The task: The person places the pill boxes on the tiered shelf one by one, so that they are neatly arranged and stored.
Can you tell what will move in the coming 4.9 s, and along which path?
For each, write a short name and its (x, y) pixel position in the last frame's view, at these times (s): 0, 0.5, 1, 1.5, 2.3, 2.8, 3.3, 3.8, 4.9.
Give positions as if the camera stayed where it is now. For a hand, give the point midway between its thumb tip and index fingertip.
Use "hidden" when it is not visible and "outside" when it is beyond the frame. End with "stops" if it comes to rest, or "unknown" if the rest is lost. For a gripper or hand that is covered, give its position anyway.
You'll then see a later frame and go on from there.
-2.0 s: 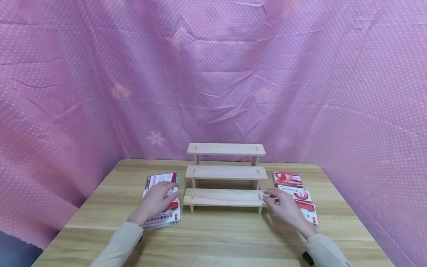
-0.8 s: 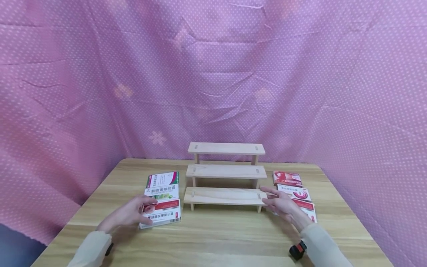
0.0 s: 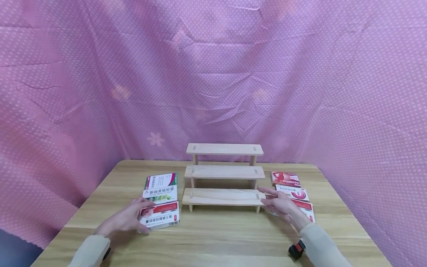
red and white pill box: (159, 215) (161, 212) (162, 194) (169, 175) (186, 156) (204, 147) (216, 144) (225, 144) (238, 148)
left hand: (150, 218) (150, 213) (151, 194) (159, 178) (176, 161) (192, 154) (204, 149) (214, 149) (225, 147)

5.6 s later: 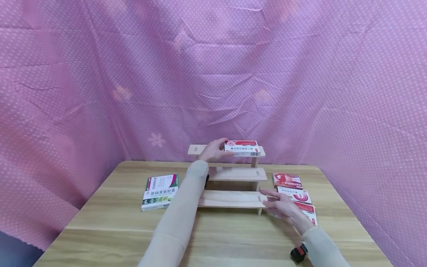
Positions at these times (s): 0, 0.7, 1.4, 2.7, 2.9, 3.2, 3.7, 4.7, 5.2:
left hand: (228, 146) (229, 146) (229, 146) (195, 165) (191, 169) (184, 174) (168, 186) (153, 195) (153, 198)

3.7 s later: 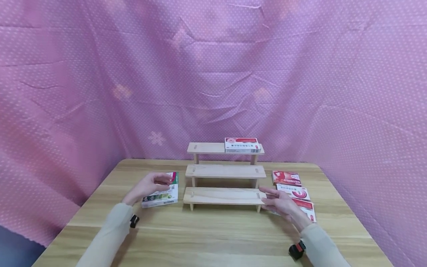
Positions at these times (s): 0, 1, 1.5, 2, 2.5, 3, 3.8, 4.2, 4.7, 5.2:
white pill box with green pictures: (161, 196) (161, 196) (161, 197) (162, 198) (165, 195) (164, 180) (165, 160) (173, 154) (186, 147) (197, 146)
left hand: (168, 184) (153, 193) (153, 196) (153, 200) (154, 196) (153, 185) (155, 169) (162, 164) (174, 157) (185, 152)

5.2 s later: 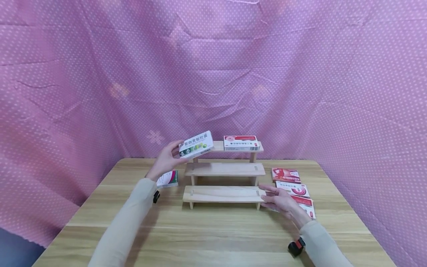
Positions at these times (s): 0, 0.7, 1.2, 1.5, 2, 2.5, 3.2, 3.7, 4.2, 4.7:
white pill box with green pictures: (196, 145) (205, 144) stops
left hand: (184, 151) (193, 144) (193, 141) (193, 142) (193, 142) (189, 143) (177, 154) (169, 164) (159, 171) (154, 178)

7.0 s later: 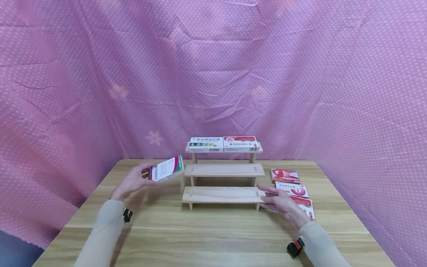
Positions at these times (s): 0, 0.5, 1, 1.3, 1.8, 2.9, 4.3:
white, magenta and green pill box: (167, 169) (181, 171) (197, 172) (201, 171) (206, 169) stops
left hand: (154, 174) (170, 174) (184, 174) (188, 171) (192, 169) (190, 171) (184, 164)

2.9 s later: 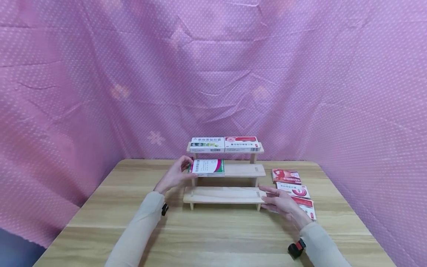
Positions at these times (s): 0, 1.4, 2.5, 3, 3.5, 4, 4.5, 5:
red and white pill box: (304, 207) (304, 207) (304, 207) (304, 207) (287, 205) (285, 208) (288, 207) (289, 195)
left hand: (191, 171) (185, 164) (180, 185) (182, 190) stops
right hand: (258, 191) (263, 192) (293, 198) (299, 203) (299, 205) (294, 209) (297, 211) (299, 199)

